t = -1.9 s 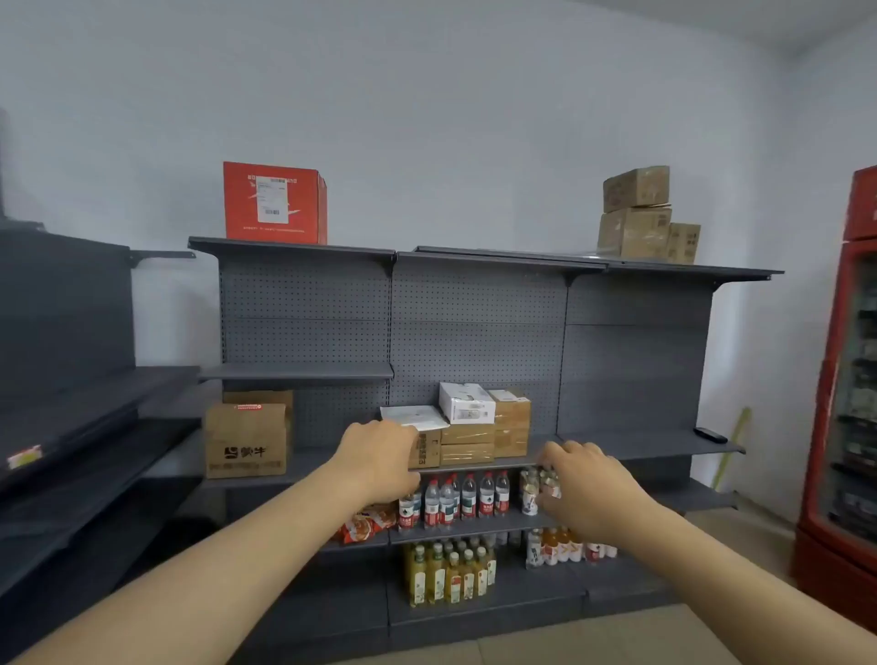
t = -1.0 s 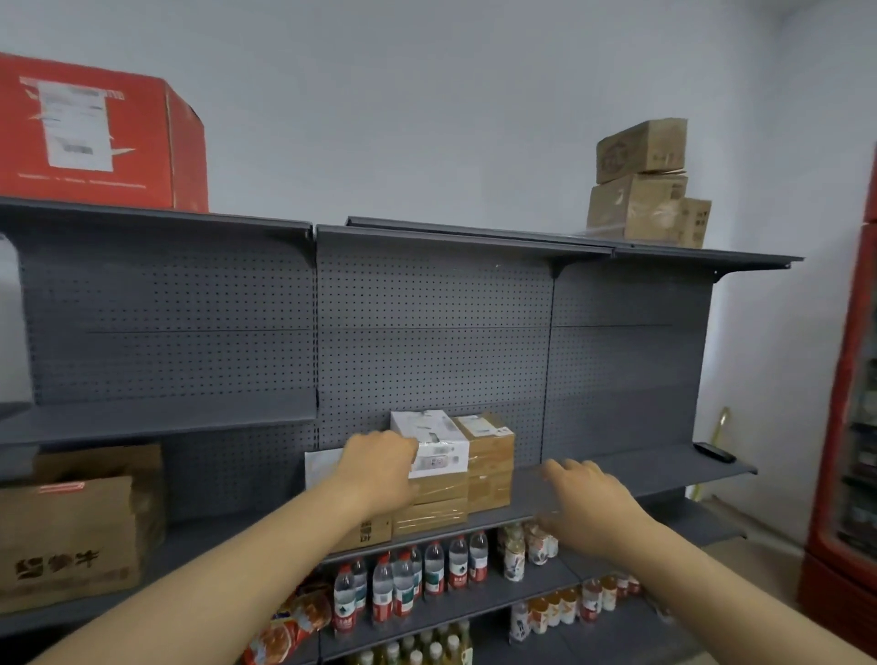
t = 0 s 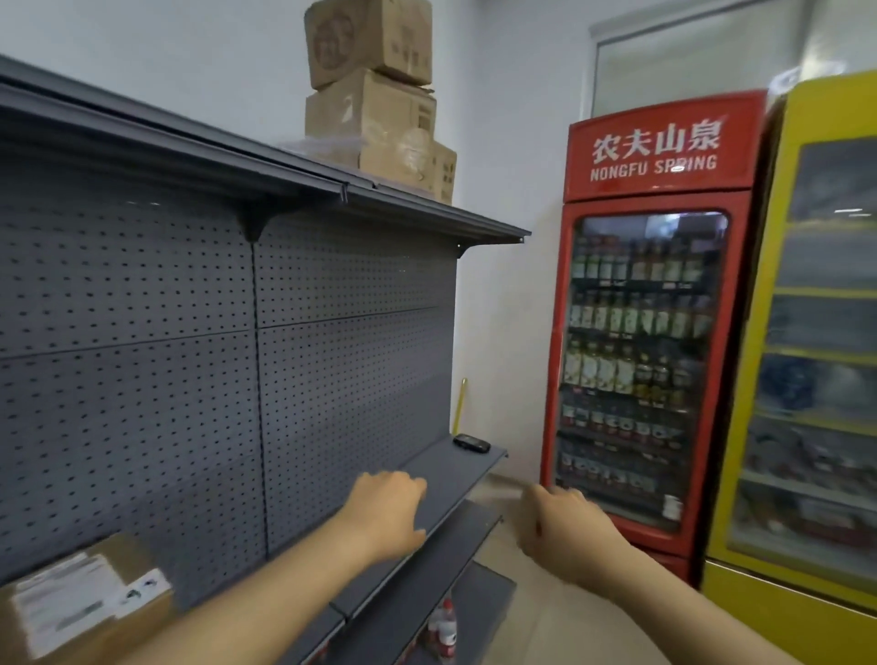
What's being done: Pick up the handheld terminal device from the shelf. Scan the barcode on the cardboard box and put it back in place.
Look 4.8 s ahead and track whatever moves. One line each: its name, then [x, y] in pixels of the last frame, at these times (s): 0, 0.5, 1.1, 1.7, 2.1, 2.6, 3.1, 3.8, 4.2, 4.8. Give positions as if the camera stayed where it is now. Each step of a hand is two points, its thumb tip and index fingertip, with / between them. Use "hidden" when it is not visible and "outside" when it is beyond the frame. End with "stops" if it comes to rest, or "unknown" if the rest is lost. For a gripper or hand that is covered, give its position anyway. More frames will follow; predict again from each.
black handheld barcode scanner: [471, 443] [471, 443] [471, 443] [471, 443] [471, 443] [471, 443] [471, 439] [442, 438] [433, 485] [306, 560]
left hand: [427, 527]/[416, 494] [486, 448]/[479, 435] [490, 406]/[485, 400] [482, 410]/[474, 411] [471, 420]/[461, 421] [458, 432]/[447, 433] [460, 435]/[447, 435] [446, 458]/[429, 463] [446, 519]/[427, 530] [322, 634]/[290, 662]
right hand: [520, 529]/[523, 501] [534, 450]/[539, 433] [523, 406]/[522, 399] [504, 410]/[502, 406] [490, 423]/[491, 419] [474, 443]/[477, 433] [475, 442]/[476, 443] [462, 437]/[435, 443] [453, 474]/[422, 497] [331, 552]/[286, 577]

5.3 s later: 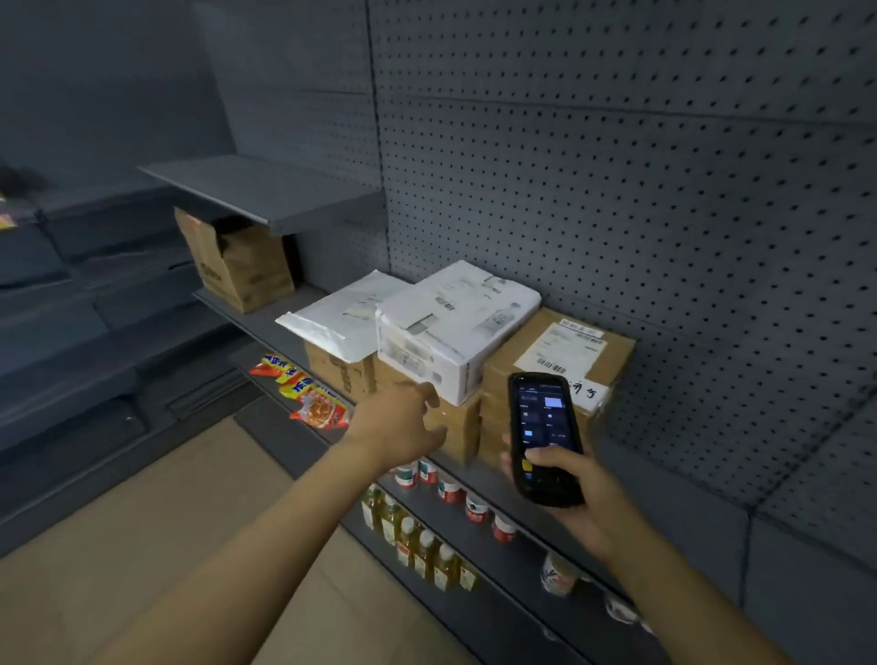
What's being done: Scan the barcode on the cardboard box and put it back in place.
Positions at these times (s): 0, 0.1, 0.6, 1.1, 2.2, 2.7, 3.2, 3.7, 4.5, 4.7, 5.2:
black handheld barcode scanner: [545, 437] [556, 428] [592, 385] [605, 400] [636, 499] [653, 478] [544, 453] [535, 422] [540, 435] [547, 426] [542, 411]
small taped cardboard box marked 济宁: [565, 362] [565, 362] [565, 362] [565, 362] [553, 432] [569, 394] [579, 348] [589, 324] [593, 313] [597, 309] [599, 303]
left hand: [450, 425]/[438, 399] [470, 406]/[459, 388] [505, 344]/[503, 349] [524, 366]/[522, 349] [497, 427]/[508, 430] [497, 409]/[518, 373] [507, 371]/[529, 314] [513, 352]/[531, 294] [507, 350]/[536, 285] [509, 345]/[540, 279] [523, 339]/[539, 276]
right hand: [523, 461]/[518, 425] [529, 447]/[532, 412] [557, 384]/[560, 377] [562, 387]/[583, 380] [590, 487]/[610, 471] [596, 471]/[622, 443] [486, 466]/[495, 426] [475, 424]/[485, 392] [472, 435]/[475, 413] [475, 422]/[485, 402] [469, 406]/[483, 392]

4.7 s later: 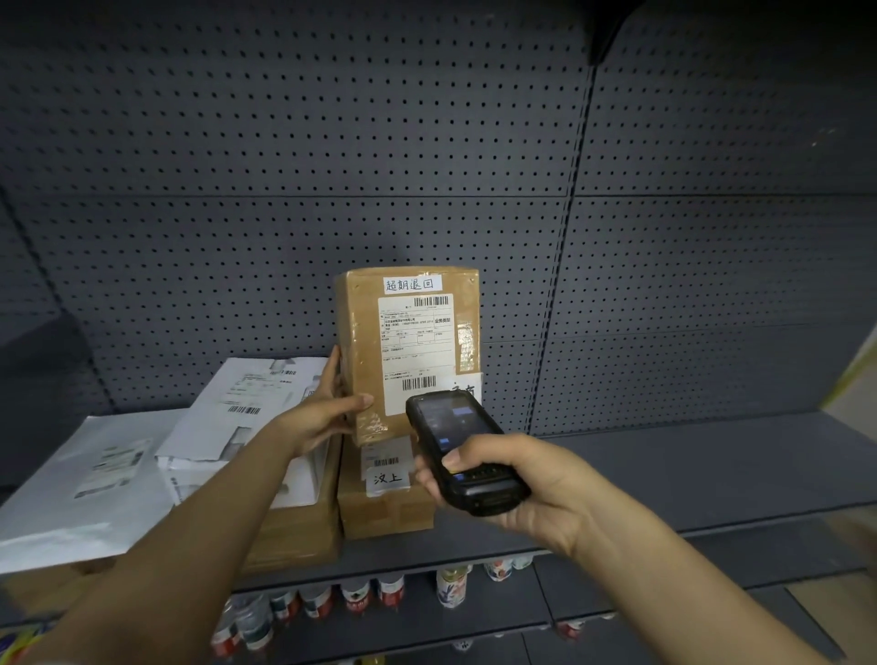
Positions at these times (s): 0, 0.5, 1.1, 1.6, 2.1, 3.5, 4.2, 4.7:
black handheld barcode scanner: [466, 451] [458, 441] [447, 434] [447, 437] [486, 430] [614, 381] [467, 418] [460, 436]
small taped cardboard box marked 济宁: [411, 351] [406, 346] [399, 351] [399, 352] [428, 367] [550, 442] stops
small cardboard box marked 汶上: [382, 490] [382, 490] [382, 490] [382, 490] [382, 490] [382, 490] [391, 459] [410, 462]
left hand: [379, 411]/[350, 346] [375, 401]/[345, 343] [370, 405]/[343, 348] [370, 405]/[344, 351] [401, 399]/[370, 373] [507, 440]/[495, 456] [397, 474]/[360, 458] [403, 473]/[367, 483]
right hand: [440, 480]/[417, 464] [435, 468]/[412, 456] [422, 460]/[403, 449] [424, 464]/[402, 452] [457, 459]/[448, 435] [597, 393]/[583, 387] [451, 432]/[453, 425] [444, 454]/[448, 437]

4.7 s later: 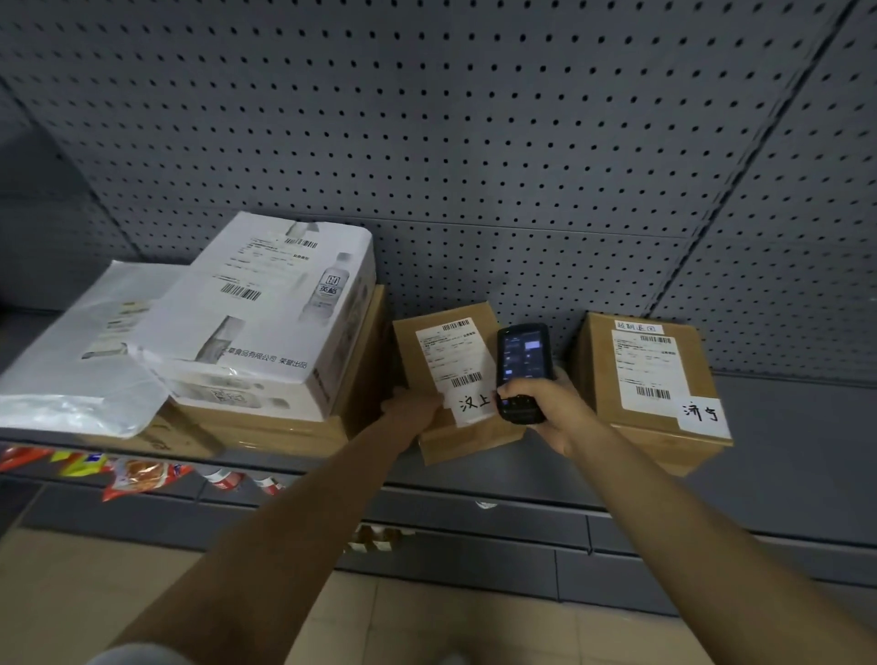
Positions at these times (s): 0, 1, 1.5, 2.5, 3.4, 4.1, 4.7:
black handheld barcode scanner: [526, 372] [566, 444] [605, 413] outside outside outside outside
small cardboard box marked 汶上: [456, 380] [465, 426] [474, 356] [494, 339] [509, 357] [504, 358] [538, 323]
left hand: [444, 393]/[402, 391] [430, 438]/[440, 459] [463, 437]/[423, 364] [469, 491]/[415, 350] [479, 531]/[422, 363] [471, 510]/[419, 362] [519, 431]/[499, 362]
right hand: [498, 395]/[509, 367] [561, 477]/[544, 454] [579, 453]/[565, 406] outside outside outside outside/[632, 624]

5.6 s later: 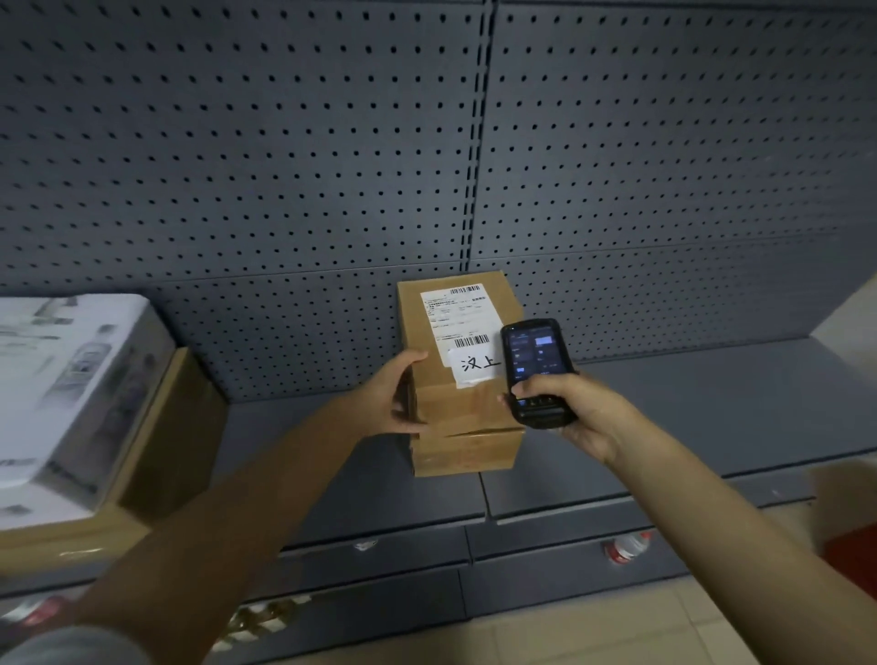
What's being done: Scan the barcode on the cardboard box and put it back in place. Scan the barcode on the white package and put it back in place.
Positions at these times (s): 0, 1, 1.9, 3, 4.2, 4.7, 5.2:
black handheld barcode scanner: [539, 372] [396, 333] outside [117, 488] outside outside [171, 554]
small cardboard box marked 汶上: [459, 350] [493, 346] stops
white box with bottle picture: [68, 400] [68, 400] [76, 401] [107, 386] [101, 331] [99, 353] [227, 428]
left hand: [438, 354]/[431, 369] [329, 345]/[329, 357] outside outside/[15, 442] outside/[15, 346] [12, 479]/[25, 362] [194, 460]/[209, 439]
right hand: [511, 399]/[508, 370] [357, 377]/[378, 325] outside [61, 555]/[96, 478] outside outside [69, 629]/[172, 517]

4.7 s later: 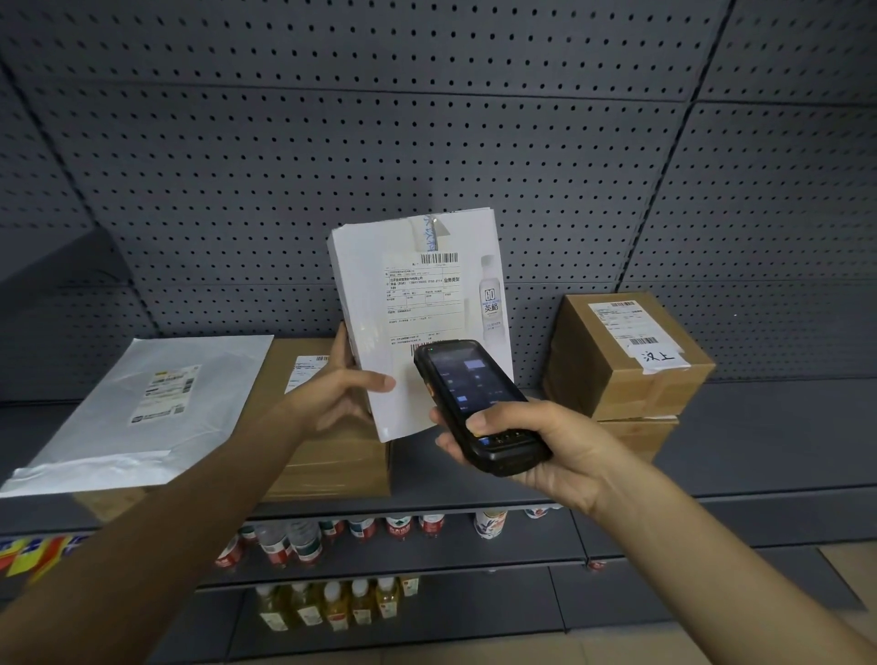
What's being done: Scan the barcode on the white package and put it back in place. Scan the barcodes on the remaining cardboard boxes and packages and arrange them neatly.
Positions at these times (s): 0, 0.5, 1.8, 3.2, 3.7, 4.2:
black handheld barcode scanner: [481, 406] [566, 421] [506, 404] [416, 428] [443, 366] [458, 371]
white box with bottle picture: [422, 318] [477, 381] [499, 444] stops
flat square cardboard box with label: [318, 415] [318, 415] [318, 415] [337, 413] [375, 296] [410, 274]
left hand: [394, 391]/[378, 320] [473, 401]/[447, 398] [414, 386]/[417, 375] [297, 435]/[298, 444] [329, 382]/[319, 339] [362, 364]/[344, 314]
right hand: [469, 436]/[435, 413] [540, 446]/[531, 412] [486, 420]/[478, 407] [399, 453]/[397, 434] [430, 390]/[411, 371] [439, 400]/[413, 381]

